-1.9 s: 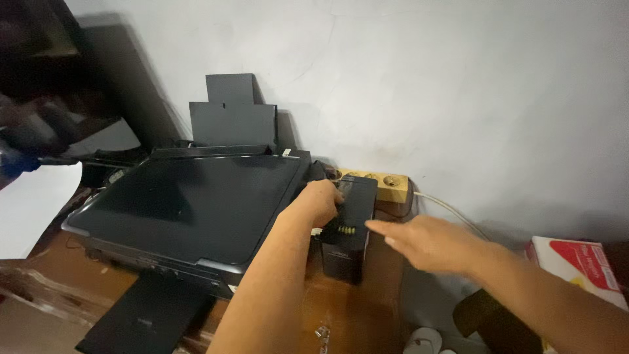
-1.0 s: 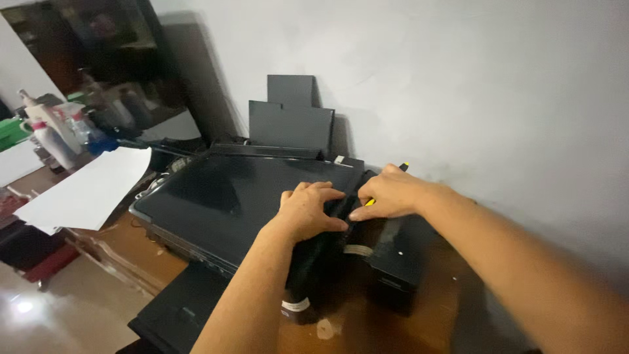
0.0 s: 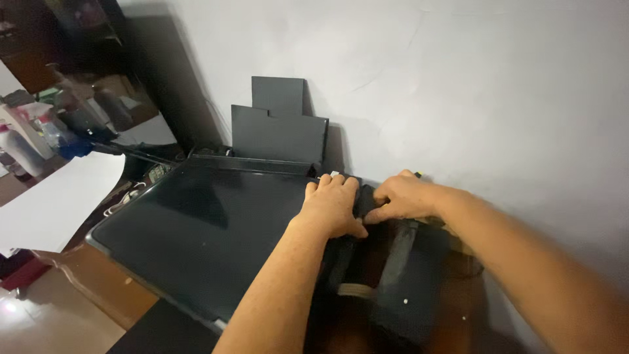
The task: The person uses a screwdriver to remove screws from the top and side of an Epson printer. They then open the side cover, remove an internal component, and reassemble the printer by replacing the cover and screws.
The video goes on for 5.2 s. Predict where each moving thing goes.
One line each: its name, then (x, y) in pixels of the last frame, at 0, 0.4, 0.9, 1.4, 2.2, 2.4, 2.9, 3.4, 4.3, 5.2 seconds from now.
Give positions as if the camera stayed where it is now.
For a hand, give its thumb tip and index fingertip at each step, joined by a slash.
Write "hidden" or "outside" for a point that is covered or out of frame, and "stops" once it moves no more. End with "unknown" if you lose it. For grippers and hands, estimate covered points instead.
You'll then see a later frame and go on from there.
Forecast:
black and yellow brush tool: (388, 200) (395, 187) (366, 192) (401, 199) (390, 202) (385, 209) (359, 285) (230, 300) (146, 293) outside
left hand: (362, 238)/(352, 190) (362, 205)/(351, 186) (310, 190)/(312, 188) (345, 182)/(348, 181) (347, 177)/(351, 177) (351, 182)/(356, 181) (324, 230)/(329, 229) (212, 265)/(217, 249) (145, 253)/(155, 247) (243, 306)/(254, 298)
right hand: (368, 223)/(389, 215) (375, 200)/(397, 194) (341, 197)/(357, 196) (378, 194)/(394, 204) (375, 199)/(386, 198) (371, 208)/(383, 207) (342, 284)/(363, 286) (213, 307)/(234, 292) (133, 297)/(155, 292) outside

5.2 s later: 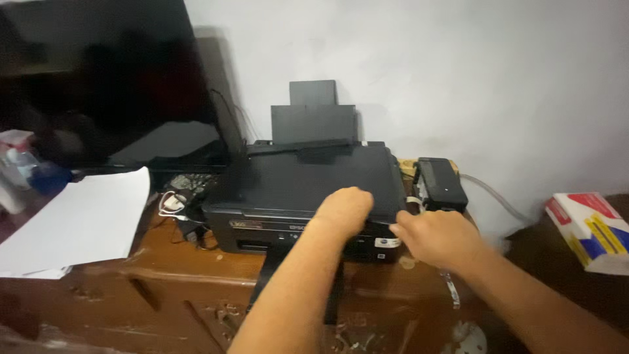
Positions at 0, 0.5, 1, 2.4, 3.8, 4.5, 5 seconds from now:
black and yellow brush tool: (403, 227) (265, 215) (239, 204) (348, 221) (400, 169) (404, 164) (413, 220)
left hand: (357, 215)/(361, 211) (223, 223)/(221, 194) (206, 192)/(216, 181) (312, 215)/(319, 207) (378, 158)/(386, 158) (380, 162)/(381, 159) (381, 203)/(388, 190)
right hand: (393, 231)/(409, 230) (263, 216)/(278, 216) (236, 204)/(252, 210) (344, 224)/(362, 227) (402, 172)/(393, 160) (410, 169)/(400, 157) (409, 250)/(409, 208)

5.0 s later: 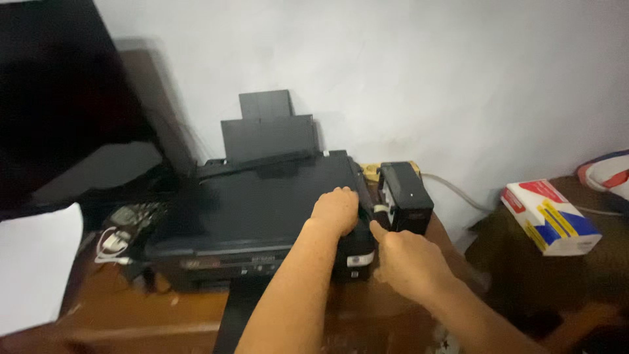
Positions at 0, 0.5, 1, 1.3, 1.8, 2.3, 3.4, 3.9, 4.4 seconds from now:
black and yellow brush tool: (380, 232) (343, 252) (289, 255) (259, 257) (304, 260) (214, 268) (185, 247) (199, 226) (209, 194)
left hand: (347, 215)/(353, 199) (282, 254)/(290, 239) (239, 256)/(244, 252) (215, 253)/(221, 249) (260, 263)/(262, 255) (181, 262)/(167, 239) (157, 265)/(154, 237) (170, 226)/(178, 215) (187, 195)/(193, 191)
right hand: (379, 266)/(375, 220) (344, 254)/(358, 255) (285, 259)/(307, 259) (256, 260)/(275, 258) (301, 267)/(322, 259) (211, 273)/(237, 268) (175, 250)/(202, 258) (191, 226)/(216, 238) (201, 193)/(223, 202)

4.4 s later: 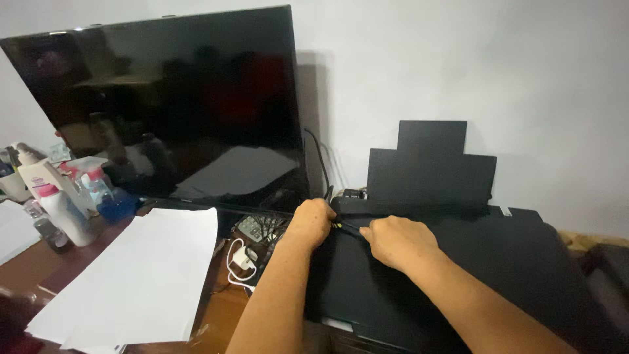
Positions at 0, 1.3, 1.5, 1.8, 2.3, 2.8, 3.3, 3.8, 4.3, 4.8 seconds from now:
black and yellow brush tool: (369, 233) (570, 287) (548, 243) (526, 231) (529, 229) (565, 246) (587, 324) outside outside outside
left hand: (328, 219)/(333, 215) (509, 264)/(510, 238) (508, 257)/(504, 236) (501, 244)/(504, 233) (508, 246)/(504, 231) (507, 243)/(508, 232) (534, 298)/(544, 284) (373, 350)/(382, 328) (421, 349)/(430, 346) (436, 353)/(448, 345)
right hand: (362, 233)/(381, 244) (596, 311)/(576, 268) (558, 254)/(552, 243) (538, 241)/(532, 238) (544, 242)/(536, 242) (582, 256)/(572, 243) (591, 340)/(576, 317) outside outside outside

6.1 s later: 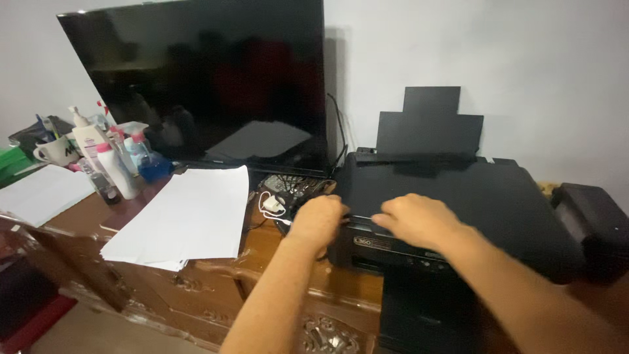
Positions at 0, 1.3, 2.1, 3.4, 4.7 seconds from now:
black and yellow brush tool: (383, 219) (390, 153) (416, 149) (407, 154) (388, 158)
long black plastic cover strip: (416, 157) (416, 157) (436, 178) (448, 180) (448, 180)
left hand: (334, 221)/(342, 214) (352, 164)/(351, 142) (392, 182)/(400, 168) (362, 164)/(367, 160) (346, 173)/(346, 160)
right hand: (376, 219)/(391, 224) (383, 153)/(397, 163) (418, 149)/(426, 157) (413, 154)/(409, 159) (390, 158)/(386, 160)

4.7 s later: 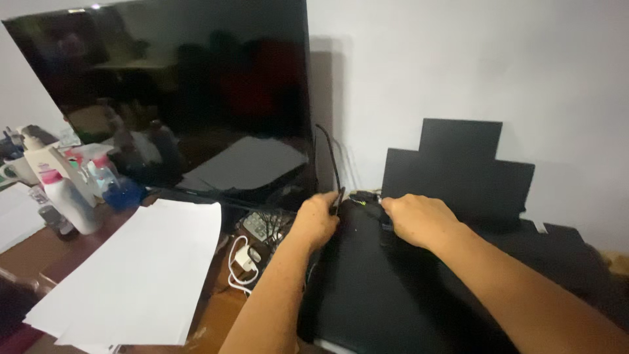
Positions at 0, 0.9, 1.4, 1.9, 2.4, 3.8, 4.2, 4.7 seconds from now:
black and yellow brush tool: (391, 210) (364, 328) outside outside outside outside outside (601, 308)
left hand: (337, 220)/(338, 202) (318, 298)/(320, 283) (348, 340)/(350, 322) outside/(458, 340) outside outside/(525, 341) (562, 307)/(567, 274) (504, 257)/(528, 247)
right hand: (393, 212)/(388, 211) (372, 342)/(372, 338) outside outside/(487, 353) outside outside (628, 331)/(623, 321) (569, 241)/(569, 234)

